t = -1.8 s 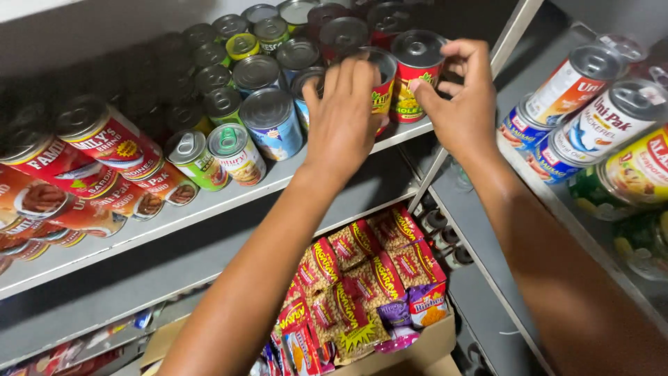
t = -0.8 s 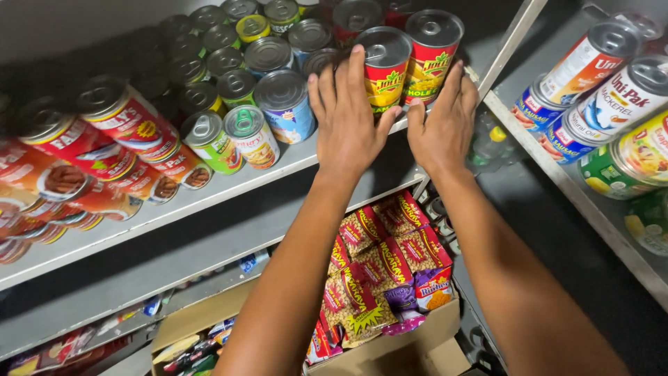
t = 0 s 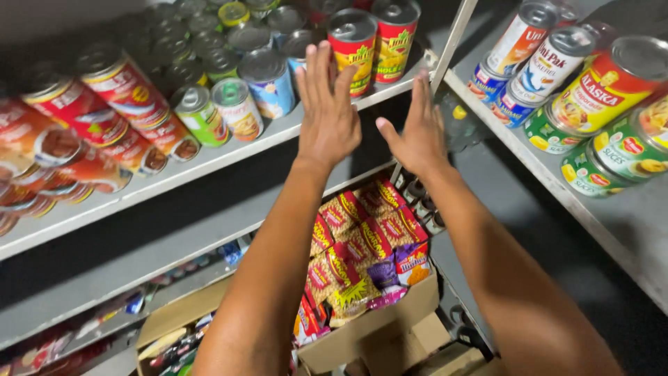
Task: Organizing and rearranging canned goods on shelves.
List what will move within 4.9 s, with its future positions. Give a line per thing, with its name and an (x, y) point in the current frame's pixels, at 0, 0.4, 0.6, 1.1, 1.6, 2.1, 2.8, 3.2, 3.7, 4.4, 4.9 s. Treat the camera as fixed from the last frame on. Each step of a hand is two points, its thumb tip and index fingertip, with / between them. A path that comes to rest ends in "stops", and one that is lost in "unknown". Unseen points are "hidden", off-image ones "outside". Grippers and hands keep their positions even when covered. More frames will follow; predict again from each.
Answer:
yellow and red Alaska milk can: hidden hidden hidden hidden outside outside outside outside outside outside (599, 212)
left hand: (352, 113)/(348, 71) (315, 301)/(295, 271) (250, 361)/(204, 338) outside outside outside outside outside outside outside outside/(651, 240)
right hand: (381, 127)/(422, 81) (360, 276)/(390, 224) (320, 310)/(356, 251) outside/(250, 339) outside outside outside outside outside outside outside

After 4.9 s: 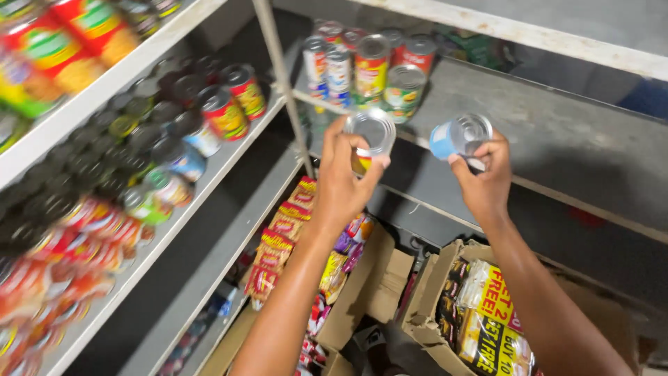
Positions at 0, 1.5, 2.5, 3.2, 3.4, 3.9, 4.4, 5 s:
yellow and red Alaska milk can: (368, 140) outside outside outside outside (214, 328) (218, 287) (208, 276)
short light blue can: (460, 138) (241, 351) outside outside outside (255, 258) (103, 163) (89, 163)
left hand: (383, 159)/(362, 146) outside outside outside outside (240, 334)/(170, 334) (243, 285)/(174, 294) (233, 271)/(167, 280)
right hand: (453, 158)/(480, 151) outside/(207, 346) outside outside outside (265, 286)/(242, 239) (103, 167)/(78, 141) (94, 167)/(76, 142)

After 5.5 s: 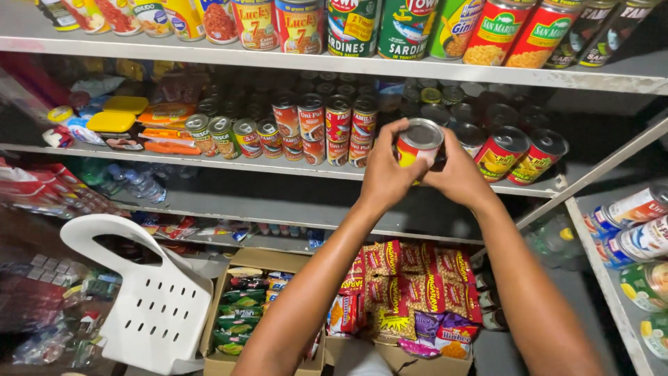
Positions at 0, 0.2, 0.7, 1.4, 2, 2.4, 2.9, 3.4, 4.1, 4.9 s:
yellow and red Alaska milk can: (419, 146) (423, 117) (414, 97) stops
yellow and red Alaska milk can: hidden hidden hidden hidden outside outside outside outside (435, 141) (397, 136)
green Del Monte pineapple can: hidden hidden hidden hidden outside outside outside outside (481, 156) (436, 111)
left hand: (428, 158)/(404, 122) (429, 132)/(397, 99) (414, 150)/(397, 127) (413, 162)/(402, 136) (581, 274)/(589, 234) outside outside outside (445, 160)/(430, 141) (409, 150)/(391, 138)
right hand: (414, 177)/(422, 132) (415, 134)/(433, 108) (404, 101)/(427, 89) (419, 108)/(440, 89) (618, 260)/outside outside outside outside (465, 172)/(498, 159) (433, 119)/(447, 110)

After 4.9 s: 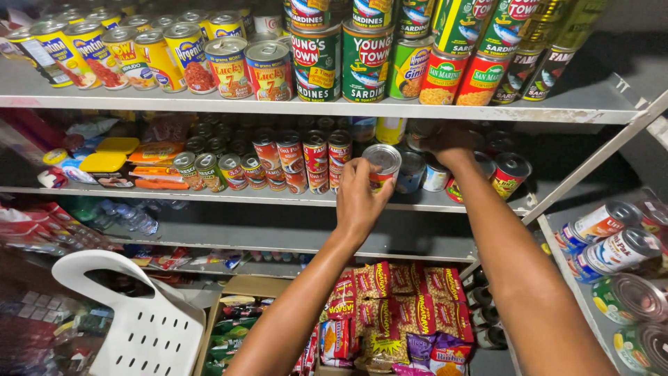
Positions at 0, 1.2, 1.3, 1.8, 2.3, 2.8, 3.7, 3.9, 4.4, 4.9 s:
yellow and red Alaska milk can: (381, 167) (503, 139) (502, 137) (502, 131) stops
green Del Monte pineapple can: (421, 138) (433, 130) stops
green Del Monte pineapple can: (626, 299) (626, 299) (626, 299) (626, 299) (647, 307) (663, 313) (553, 223) (454, 185) (392, 153) (391, 151)
green Del Monte pineapple can: (644, 348) (644, 348) (644, 348) (644, 348) (644, 348) outside (599, 262) (509, 210) (428, 166) (423, 160)
left hand: (392, 181)/(375, 170) (436, 167)/(427, 144) (437, 167)/(428, 146) (449, 181)/(443, 158) (586, 260)/(583, 238) (625, 327)/(643, 315) (542, 240)/(541, 229) (448, 202)/(449, 190) (386, 168)/(392, 153) (388, 173)/(390, 155)
right hand: (418, 145)/(431, 136) (497, 133)/(518, 113) (497, 133)/(521, 109) (523, 147)/(543, 129) (642, 269)/outside outside (586, 278)/(626, 282) (502, 226)/(532, 224) (425, 176)/(444, 168) (420, 172)/(434, 165)

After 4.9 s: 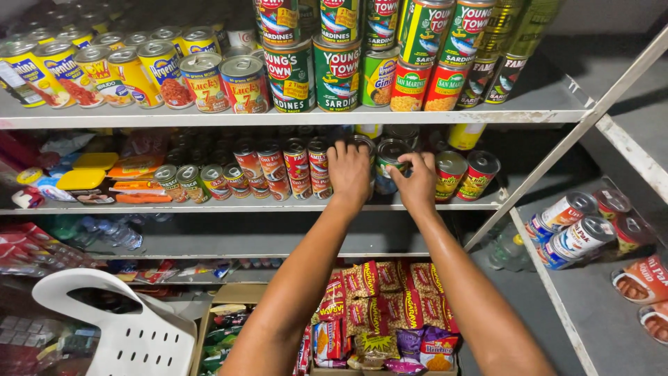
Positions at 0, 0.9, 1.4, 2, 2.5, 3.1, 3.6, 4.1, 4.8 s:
white Uni-Pak mackerel can: (579, 238) (586, 236) (590, 235) (539, 242) (321, 217) (147, 171) (179, 132) (194, 130) hidden
red Uni-Pak squid can: (655, 322) (655, 322) outside (634, 307) (367, 222) (207, 172) (202, 136) (234, 133) hidden
left hand: (359, 172)/(360, 155) (531, 230)/(539, 207) (591, 261)/(610, 239) (530, 258)/(539, 246) (312, 235)/(305, 222) (145, 179)/(136, 169) (173, 141)/(172, 122) (192, 127)/(189, 117) (263, 119)/(258, 105)
right hand: (389, 169)/(401, 162) (565, 214)/(582, 203) outside (614, 309)/(647, 325) (345, 238)/(367, 234) (179, 181)/(201, 173) (177, 126)/(189, 106) (218, 112)/(225, 94) (285, 110)/(296, 89)

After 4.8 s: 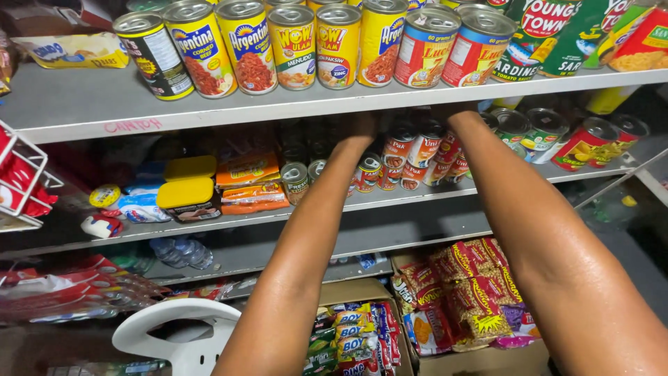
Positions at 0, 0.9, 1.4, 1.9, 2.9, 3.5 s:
small blue can: outside outside outside outside outside (546, 179)
red Uni-Pak squid can: outside outside outside outside outside (569, 173)
left hand: (379, 104)/(368, 87) (417, 132)/(415, 110) outside outside outside (556, 203)/(551, 187)
right hand: (410, 91)/(418, 65) (478, 135)/(488, 120) outside outside outside (582, 192)/(631, 190)

